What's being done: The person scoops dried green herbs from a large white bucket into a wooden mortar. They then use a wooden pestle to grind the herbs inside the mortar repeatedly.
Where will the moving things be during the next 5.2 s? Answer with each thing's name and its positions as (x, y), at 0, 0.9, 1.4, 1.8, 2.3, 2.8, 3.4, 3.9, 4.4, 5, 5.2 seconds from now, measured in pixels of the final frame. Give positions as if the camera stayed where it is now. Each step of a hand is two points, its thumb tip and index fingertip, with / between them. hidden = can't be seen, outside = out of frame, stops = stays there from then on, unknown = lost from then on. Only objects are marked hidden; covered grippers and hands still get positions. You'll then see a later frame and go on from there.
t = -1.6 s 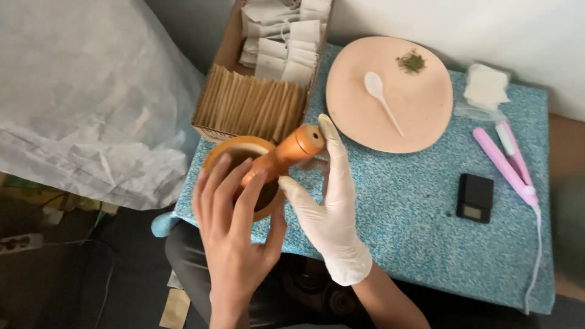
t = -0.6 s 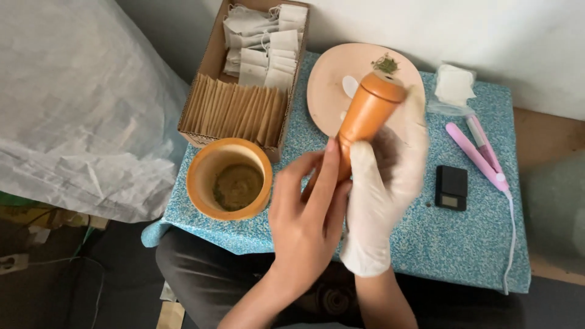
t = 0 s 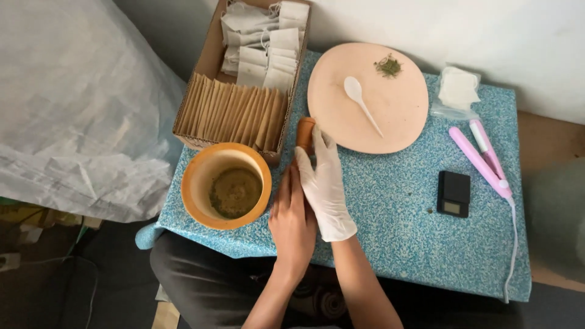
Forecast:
wooden pestle: (302, 151) (304, 165) stops
wooden mortar: (227, 186) (227, 186) (226, 189) (267, 218) (518, 287) (542, 281) (530, 249) (540, 229) (566, 231) (567, 224) (568, 224)
left hand: (301, 197)/(295, 165) (263, 226)/(200, 230) (261, 213)/(192, 192) (306, 297)/(230, 255) (508, 328)/(464, 234) (522, 316)/(500, 229) (508, 284)/(481, 200) (529, 271)/(481, 179) (549, 269)/(519, 187) (552, 258)/(525, 184) (555, 259)/(527, 184)
right hand: (296, 148)/(315, 123) (294, 196)/(307, 167) (257, 216)/(263, 172) (295, 246)/(310, 211) (449, 303)/(510, 307) (447, 281)/(531, 310) (460, 271)/(525, 275) (458, 266)/(495, 251) outside outside outside

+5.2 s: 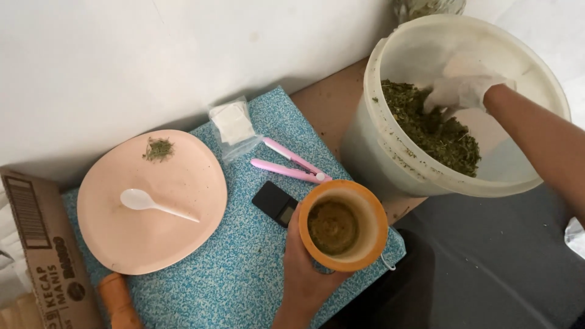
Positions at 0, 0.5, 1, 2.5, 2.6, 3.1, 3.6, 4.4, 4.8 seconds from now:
wooden mortar: (343, 226) (341, 227) (342, 229) (342, 231) (343, 231) (343, 252) (343, 252) (342, 231) (344, 235)
large handful of dried green herbs: hidden hidden (445, 93) (463, 112) (468, 91) (427, 137) (356, 219) (325, 226) (326, 229)
left hand: (360, 257)/(306, 199) (359, 258)/(304, 200) (358, 262)/(306, 204) (362, 268)/(309, 205) (365, 274)/(304, 204) (301, 276)/(301, 195) (358, 267)/(311, 180) (369, 275)/(280, 202) (372, 280)/(294, 197)
right hand: (426, 112)/(419, 94) (412, 106)/(425, 94) (435, 93)/(455, 81) (559, 161)/(432, 106) (471, 83)/(439, 83) (423, 132)/(393, 121) (353, 223)/(329, 215) (324, 233)/(302, 210) (323, 220)/(303, 204)

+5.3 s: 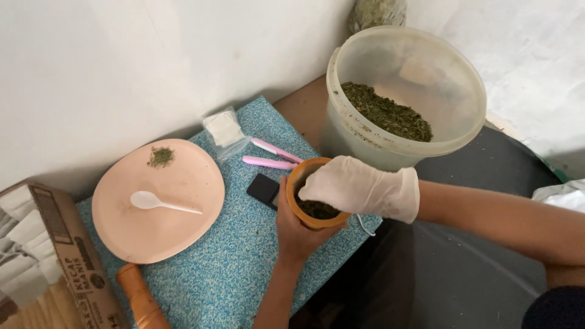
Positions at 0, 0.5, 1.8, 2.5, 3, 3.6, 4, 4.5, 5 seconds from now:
wooden mortar: (319, 194) (324, 190) (322, 188) (322, 187) (318, 189) (317, 194) (267, 253) (214, 313) (201, 324)
small handful of dried green herbs: hidden hidden hidden (397, 79) (353, 133) (316, 193) hidden hidden hidden
left hand: (347, 224)/(278, 176) (352, 216)/(289, 167) (344, 215)/(289, 173) (344, 217)/(289, 173) (344, 216)/(285, 172) (346, 218)/(282, 172) (298, 280)/(244, 232) (259, 325)/(194, 288) outside/(172, 297)
right hand: (324, 197)/(308, 193) (397, 85)/(374, 82) (356, 90)/(364, 92) (396, 74)/(392, 75) (342, 133)/(343, 123) (328, 170)/(310, 176) (290, 232)/(280, 237) (248, 301)/(230, 308) (238, 297)/(229, 292)

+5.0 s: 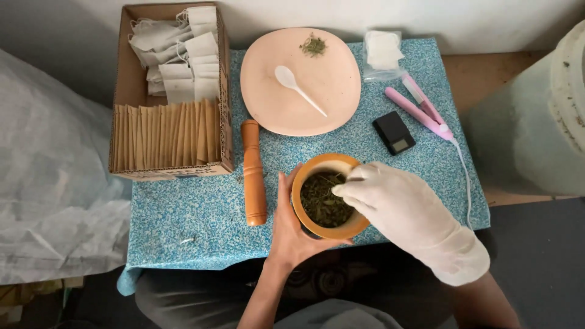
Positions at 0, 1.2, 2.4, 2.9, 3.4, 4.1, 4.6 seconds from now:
wooden pestle: (253, 173) (399, 206) (400, 198) (402, 198) (400, 195) stops
left hand: (348, 243)/(293, 165) (334, 294)/(316, 265) (290, 253)/(270, 219) (253, 231)/(248, 214) (323, 303)/(317, 274) (133, 278)/(127, 259) (187, 246)/(186, 238)
right hand: (345, 200)/(335, 192) (441, 231)/(391, 161) (400, 186)/(398, 189) (400, 184)/(400, 186) (399, 180)/(400, 183) stops

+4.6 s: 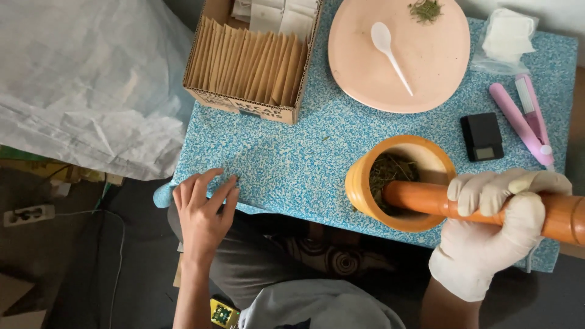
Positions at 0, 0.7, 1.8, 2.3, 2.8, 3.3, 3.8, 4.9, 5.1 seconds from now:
wooden pestle: (484, 207) (483, 206) (484, 197) (478, 202) (483, 172) (430, 106) (446, 114) (478, 89) (461, 103)
wooden mortar: (402, 183) (402, 183) (402, 183) (402, 183) (401, 148) (388, 144) (392, 135) stops
left hand: (233, 186)/(233, 178) (217, 198)/(223, 175) (195, 181)/(198, 181) (329, 235)/(301, 169) (384, 200)/(390, 103) (395, 90)/(422, 88) (397, 89)/(426, 113) stops
right hand: (512, 188)/(513, 195) (517, 189)/(515, 193) (541, 215)/(505, 200) (563, 224)/(509, 210) (519, 174)/(509, 167) (427, 91)/(438, 124) (457, 130)/(479, 157) (521, 91)/(514, 151) (483, 110)/(487, 160)

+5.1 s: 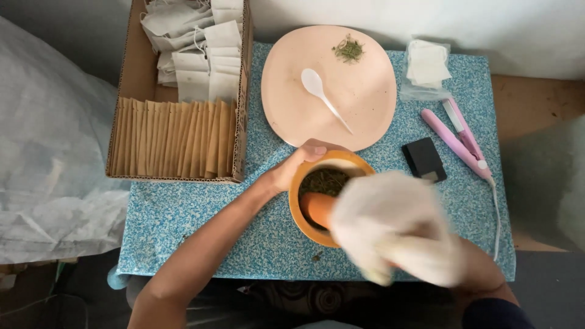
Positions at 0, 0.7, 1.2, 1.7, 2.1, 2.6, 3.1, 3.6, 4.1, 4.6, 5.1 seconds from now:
wooden pestle: (356, 227) (371, 212) (368, 206) (362, 210) (362, 215) (374, 214) (401, 227) (398, 205) (368, 217) (369, 211) (369, 209)
wooden mortar: (333, 197) (332, 198) (332, 198) (331, 198) (332, 196) (337, 211) (340, 202) (342, 195) (343, 203) stops
left hand: (329, 151)/(360, 167) (330, 150)/(363, 169) (328, 149)/(360, 165) (326, 151)/(359, 166) (325, 148)/(363, 166) (303, 164)/(338, 157) (385, 152)/(394, 169) (379, 158)/(384, 176) (381, 162)/(385, 177) (384, 158)/(393, 172) (357, 128)/(382, 137)
right hand: (371, 249)/(393, 282) (393, 223)/(409, 265) (386, 226)/(403, 250) (365, 221)/(384, 257) (359, 228)/(383, 262) (379, 212)/(387, 236) (402, 238)/(410, 276) (402, 215)/(412, 254) (360, 216)/(378, 251) (367, 214)/(375, 234) (383, 176)/(372, 207)

